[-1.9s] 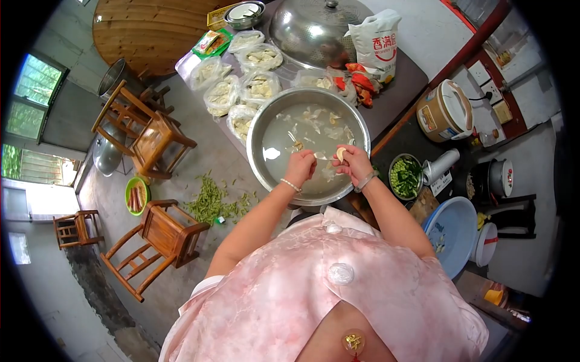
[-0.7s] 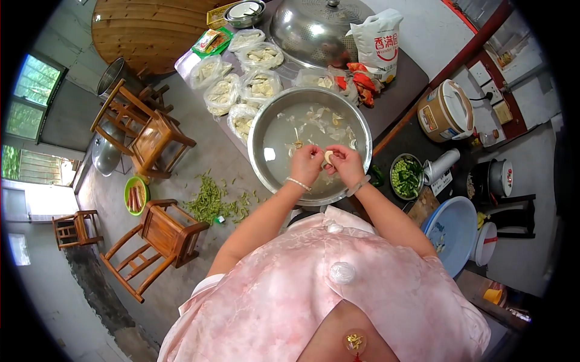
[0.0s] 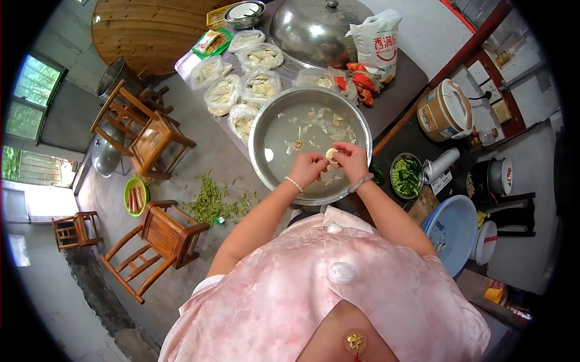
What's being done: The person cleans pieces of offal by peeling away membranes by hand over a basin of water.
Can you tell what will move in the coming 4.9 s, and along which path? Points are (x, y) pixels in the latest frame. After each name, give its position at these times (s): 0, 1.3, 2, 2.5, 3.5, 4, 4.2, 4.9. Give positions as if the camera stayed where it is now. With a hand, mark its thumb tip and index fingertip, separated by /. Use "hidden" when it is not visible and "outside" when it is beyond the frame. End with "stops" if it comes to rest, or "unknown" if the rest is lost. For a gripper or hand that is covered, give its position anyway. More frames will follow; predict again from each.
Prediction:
pale garlic clove: hidden (307, 163) (328, 161) (327, 163) (332, 169) (331, 172) (332, 166) (331, 167)
left hand: (327, 162)/(328, 165) (312, 167)/(313, 162) (332, 168)/(330, 160) (329, 166)/(329, 163) (328, 166)/(332, 167) (330, 166)/(329, 170) (328, 166)/(328, 168) (332, 171)/(329, 172)
right hand: (334, 153)/(332, 146) (463, 208)/(467, 206) (353, 165)/(351, 157) (331, 161)/(325, 157) (337, 165)/(329, 163) (334, 166)/(329, 164) stops

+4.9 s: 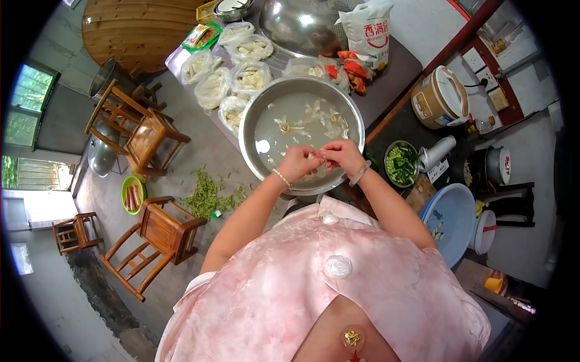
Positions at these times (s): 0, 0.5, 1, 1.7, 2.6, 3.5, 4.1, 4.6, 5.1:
left hand: (322, 160)/(319, 162) (324, 158)/(322, 161) (324, 157)/(324, 156) (315, 151)/(315, 152) (314, 154)/(315, 158) (307, 147)/(308, 149) (300, 158)/(300, 157) (308, 149)/(309, 154) (316, 150)/(321, 153)
right hand: (323, 152)/(321, 152) (325, 149)/(323, 150) (329, 150)/(327, 151) (327, 157)/(321, 152) (324, 154)/(321, 153) (328, 150)/(324, 144) (403, 160)/(403, 153) (448, 201)/(449, 196) (320, 162)/(318, 149)

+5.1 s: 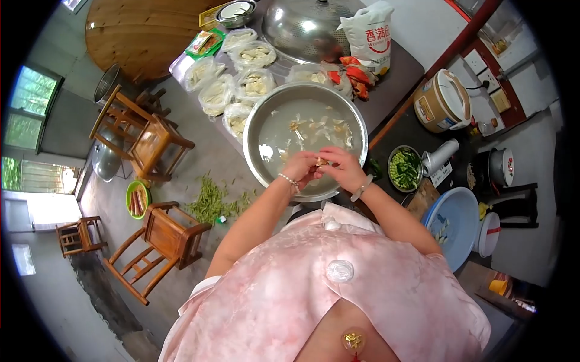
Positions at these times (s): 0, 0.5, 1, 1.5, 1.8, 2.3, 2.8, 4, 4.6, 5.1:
left hand: (319, 157)/(324, 160) (318, 158)/(319, 159) (321, 158)/(321, 160) (319, 158)/(321, 160) (317, 159)/(321, 160) (317, 160)/(321, 159) (317, 160)/(319, 162) (319, 157)/(321, 161) (318, 163)/(321, 169) (317, 166)/(320, 172)
right hand: (323, 169)/(321, 156) (323, 162)/(324, 155) (329, 160)/(327, 152) (327, 158)/(326, 153) (325, 160)/(322, 152) (324, 158)/(320, 150) (322, 159)/(315, 158) (328, 151)/(326, 152) (324, 160)/(320, 153) (324, 157)/(321, 156)

